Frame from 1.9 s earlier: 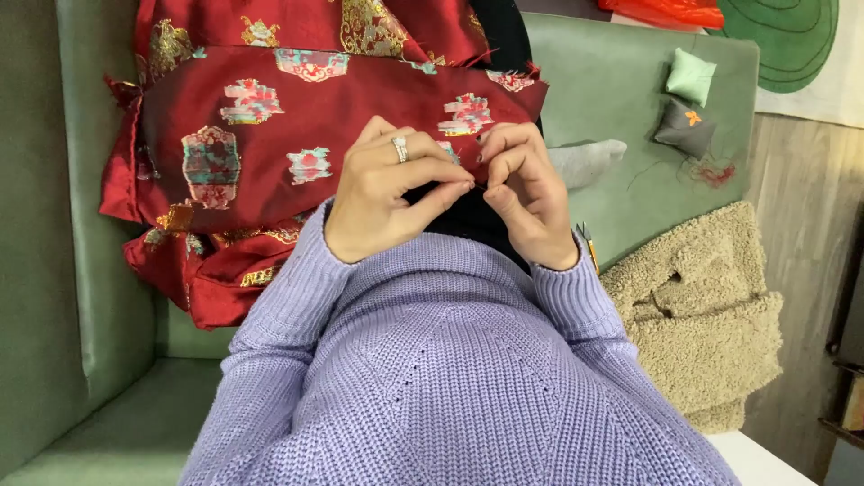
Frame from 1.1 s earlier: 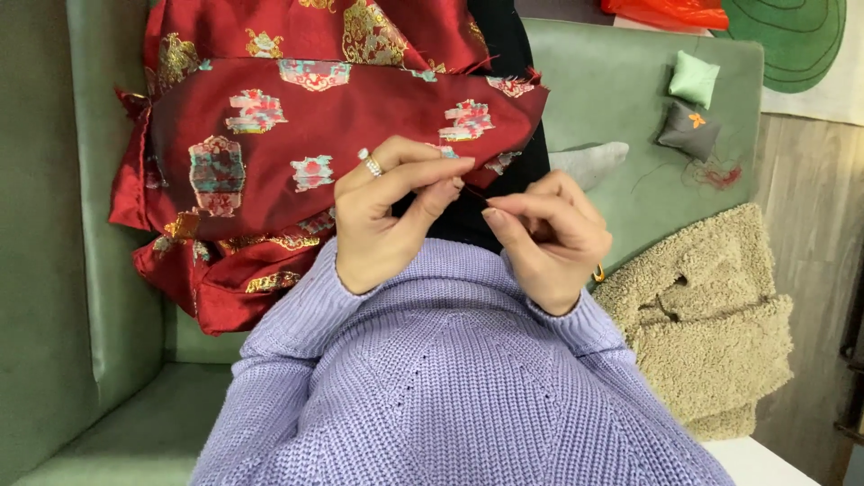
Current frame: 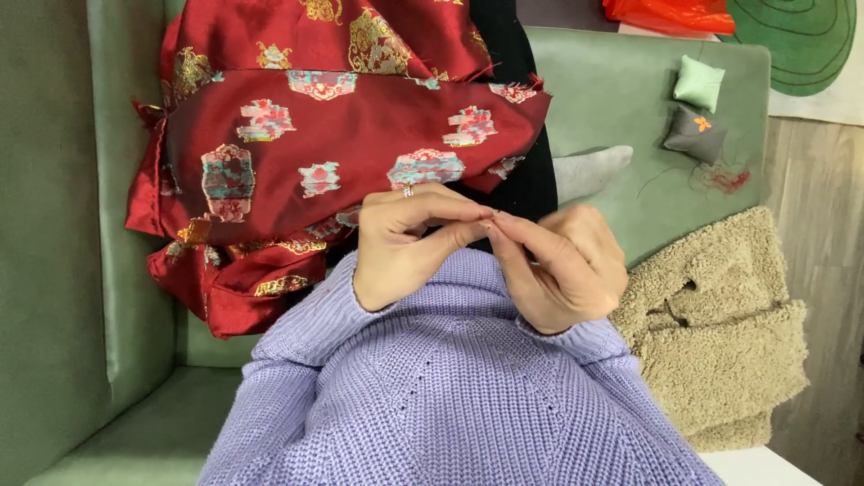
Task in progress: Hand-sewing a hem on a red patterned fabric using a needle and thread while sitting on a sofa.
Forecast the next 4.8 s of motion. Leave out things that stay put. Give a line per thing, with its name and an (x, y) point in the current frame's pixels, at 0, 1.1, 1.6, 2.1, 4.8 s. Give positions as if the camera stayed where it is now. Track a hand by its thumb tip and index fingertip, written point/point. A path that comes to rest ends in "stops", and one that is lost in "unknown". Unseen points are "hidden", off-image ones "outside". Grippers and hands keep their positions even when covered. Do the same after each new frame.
right hand: (490, 213)/(499, 215) (469, 220)/(484, 227) (468, 218)/(479, 225) (451, 247)/(489, 181) (445, 207)/(431, 193)

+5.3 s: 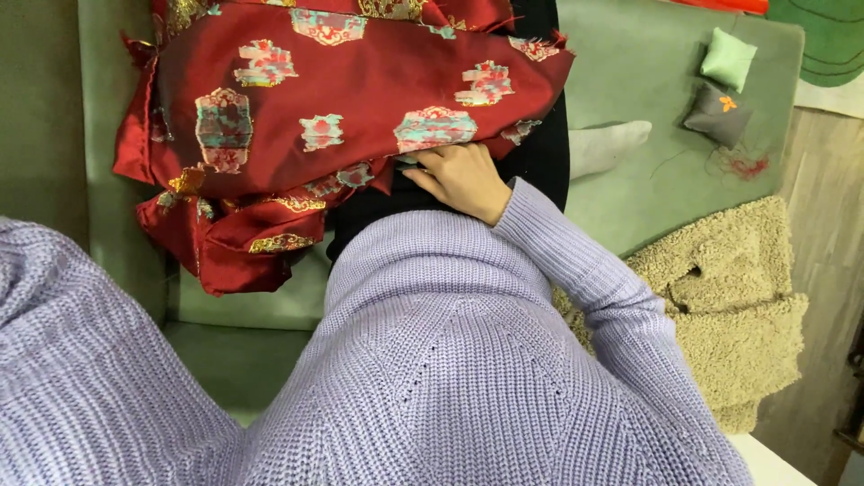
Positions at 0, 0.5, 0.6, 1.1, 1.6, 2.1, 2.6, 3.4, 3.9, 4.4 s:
red patterned satin fabric: (305, 112) (305, 112) (305, 112) (305, 112) (305, 112) (305, 112) (308, 96) (342, 88) (333, 113) (343, 150)
left hand: (45, 196)/(50, 197) (82, 84)/(99, 88) (141, 59)/(158, 63) (577, 198)/(584, 198) (467, 106)/(466, 102) (413, 61)/outside (435, 74)/(424, 68) (295, 176)/(329, 182) (380, 51)/(373, 41) (206, 92)/(217, 83)
right hand: (412, 175)/(411, 158) (428, 180)/(431, 165) (497, 166)/(504, 150) (594, 189)/(602, 179) (837, 149)/(818, 157) (793, 155)/(790, 146) (736, 126)/(763, 118) (554, 150)/(550, 116) (497, 169)/(504, 184) (589, 143)/(576, 156)

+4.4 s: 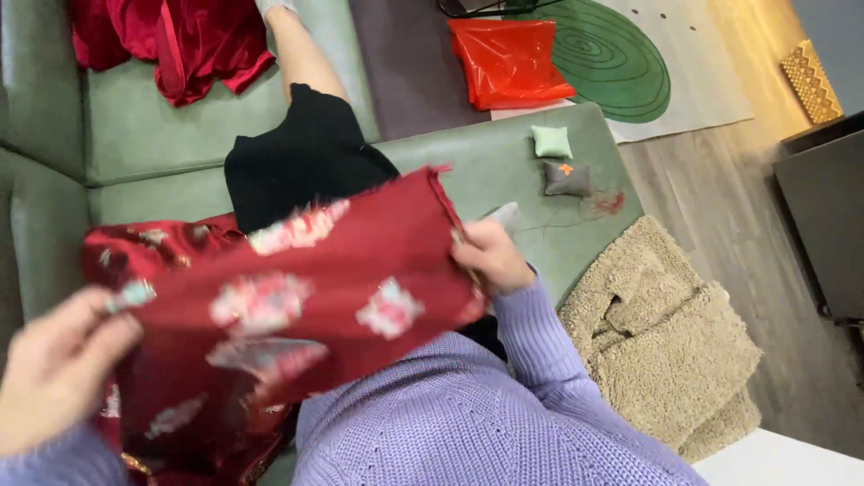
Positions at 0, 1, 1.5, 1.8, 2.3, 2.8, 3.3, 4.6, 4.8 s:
red patterned satin fabric: (277, 317) (295, 312) (288, 321) (288, 322) (285, 320) (288, 334) (287, 334) (294, 319) (298, 313)
left hand: (131, 326)/(141, 315) (307, 205)/(296, 186) (275, 201)/(285, 197) (274, 195)/(288, 196) (285, 186)/(282, 183) (281, 203)/(289, 205) (287, 217)/(310, 201) (317, 194)/(369, 184) (313, 195)/(366, 183)
right hand: (449, 247)/(448, 258) (389, 172)/(389, 165) (382, 169)/(381, 170) (381, 167)/(380, 173) (366, 169)/(378, 155) (378, 165)/(378, 173) (381, 167)/(376, 177) (577, 165)/(577, 164) (580, 171)/(578, 171)

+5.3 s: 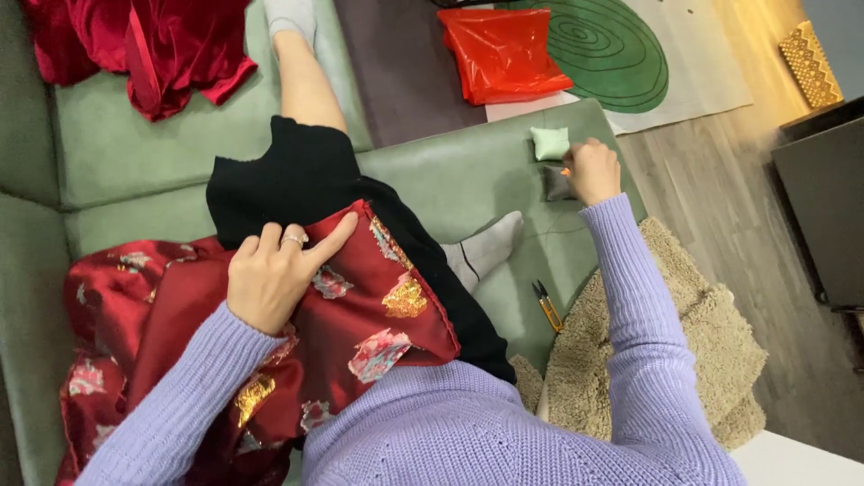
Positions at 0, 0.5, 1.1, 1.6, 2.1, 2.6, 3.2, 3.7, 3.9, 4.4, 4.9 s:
red patterned satin fabric: (290, 335) (276, 354) (271, 368) (270, 375) (271, 370) (253, 363) (209, 360) (216, 367) (220, 366) (223, 369) (231, 368)
sewing needle with red thread: hidden (376, 209) (366, 208) (365, 208) (364, 207) (362, 206) (360, 206) (358, 208) (360, 209) (399, 205) (412, 224)
left hand: (293, 234)/(352, 217) (293, 233)/(353, 213) (295, 235)/(354, 212) (295, 238)/(354, 215) (279, 247)/(330, 225) (271, 257)/(278, 248) (317, 231)/(285, 234) (333, 246)/(329, 246) (357, 250)/(350, 244) (383, 264)/(379, 262) (355, 266)/(351, 266)
right hand: (570, 163)/(569, 161) (404, 194)/(388, 204) (401, 197)/(374, 207) (399, 200)/(373, 208) (398, 197)/(377, 207) (403, 193)/(368, 205) (403, 190)/(364, 203) (398, 196)/(364, 206) (395, 198)/(365, 207) (406, 192)/(410, 194) (413, 222)/(438, 218)

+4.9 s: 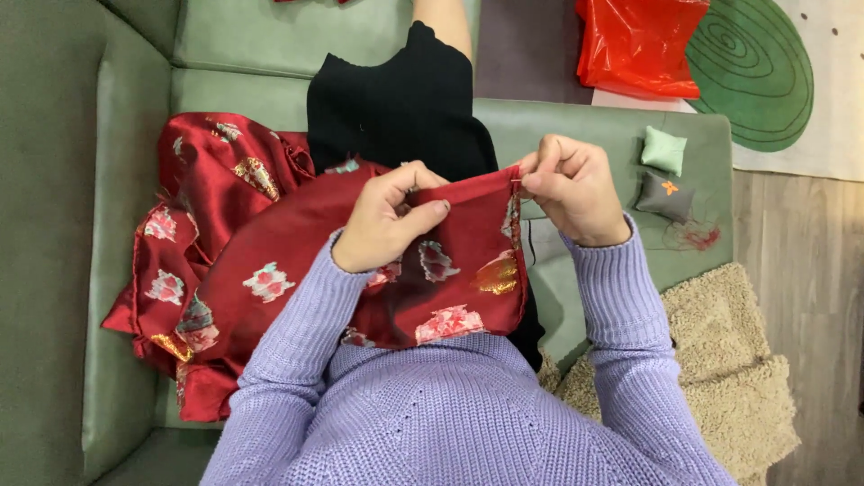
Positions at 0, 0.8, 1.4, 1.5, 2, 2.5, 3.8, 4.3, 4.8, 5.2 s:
red patterned satin fabric: (304, 259) (296, 261) (294, 263) (295, 263) (298, 264) (302, 262) (289, 252) (302, 260) (318, 261) (325, 261)
sewing needle with red thread: (516, 181) (509, 188) (496, 192) (493, 191) (491, 213) (478, 204) (481, 188) (493, 160) stops
left hand: (446, 203)/(441, 202) (433, 206)/(429, 209) (436, 228)/(427, 228) (437, 230)/(429, 231) (428, 212)/(423, 212) (448, 231)/(447, 220) (415, 196)/(418, 162) (398, 177)/(387, 141) (382, 170)/(399, 156) (379, 154)/(397, 148)
right hand: (518, 179)/(545, 183) (516, 183)/(543, 189) (511, 188)/(530, 195) (506, 191)/(525, 199) (504, 202)/(528, 207) (482, 200)/(500, 209) (481, 183)/(504, 190) (496, 155)/(515, 162) stops

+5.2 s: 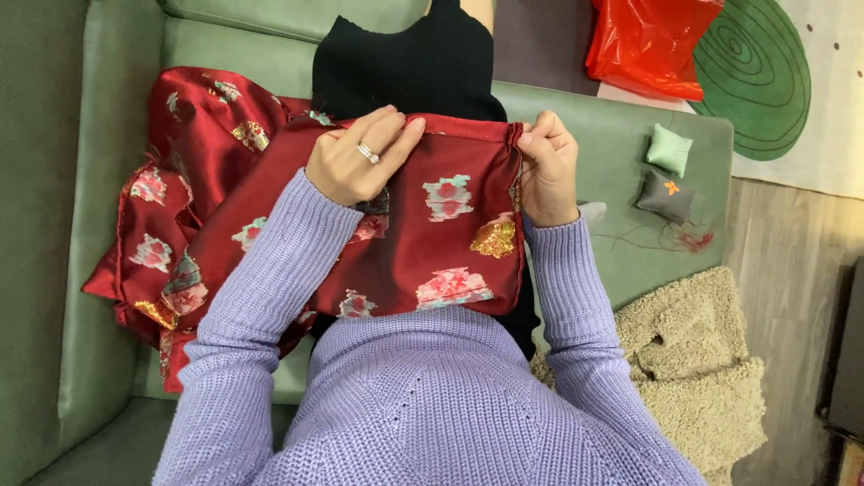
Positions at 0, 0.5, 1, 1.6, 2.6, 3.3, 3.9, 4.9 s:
red patterned satin fabric: (331, 236) (290, 218) (282, 226) (280, 234) (296, 238) (318, 248) (340, 243) (329, 249)
sewing needle with red thread: (513, 140) (514, 136) (491, 154) (494, 179) (464, 201) (478, 200) hidden hidden
left hand: (400, 128)/(418, 123) (436, 119)/(415, 124) (431, 130)/(414, 118) (425, 193)/(425, 196) (446, 198)/(446, 200) (471, 205)/(469, 206) (403, 159)/(396, 167) (386, 163)/(383, 171)
right hand: (518, 136)/(535, 147) (516, 130)/(538, 141) (498, 151)/(510, 155) (503, 172)/(520, 182) (484, 187)/(499, 193) (483, 194)/(487, 191) (647, 295)/(656, 298) (629, 166)/(626, 160)

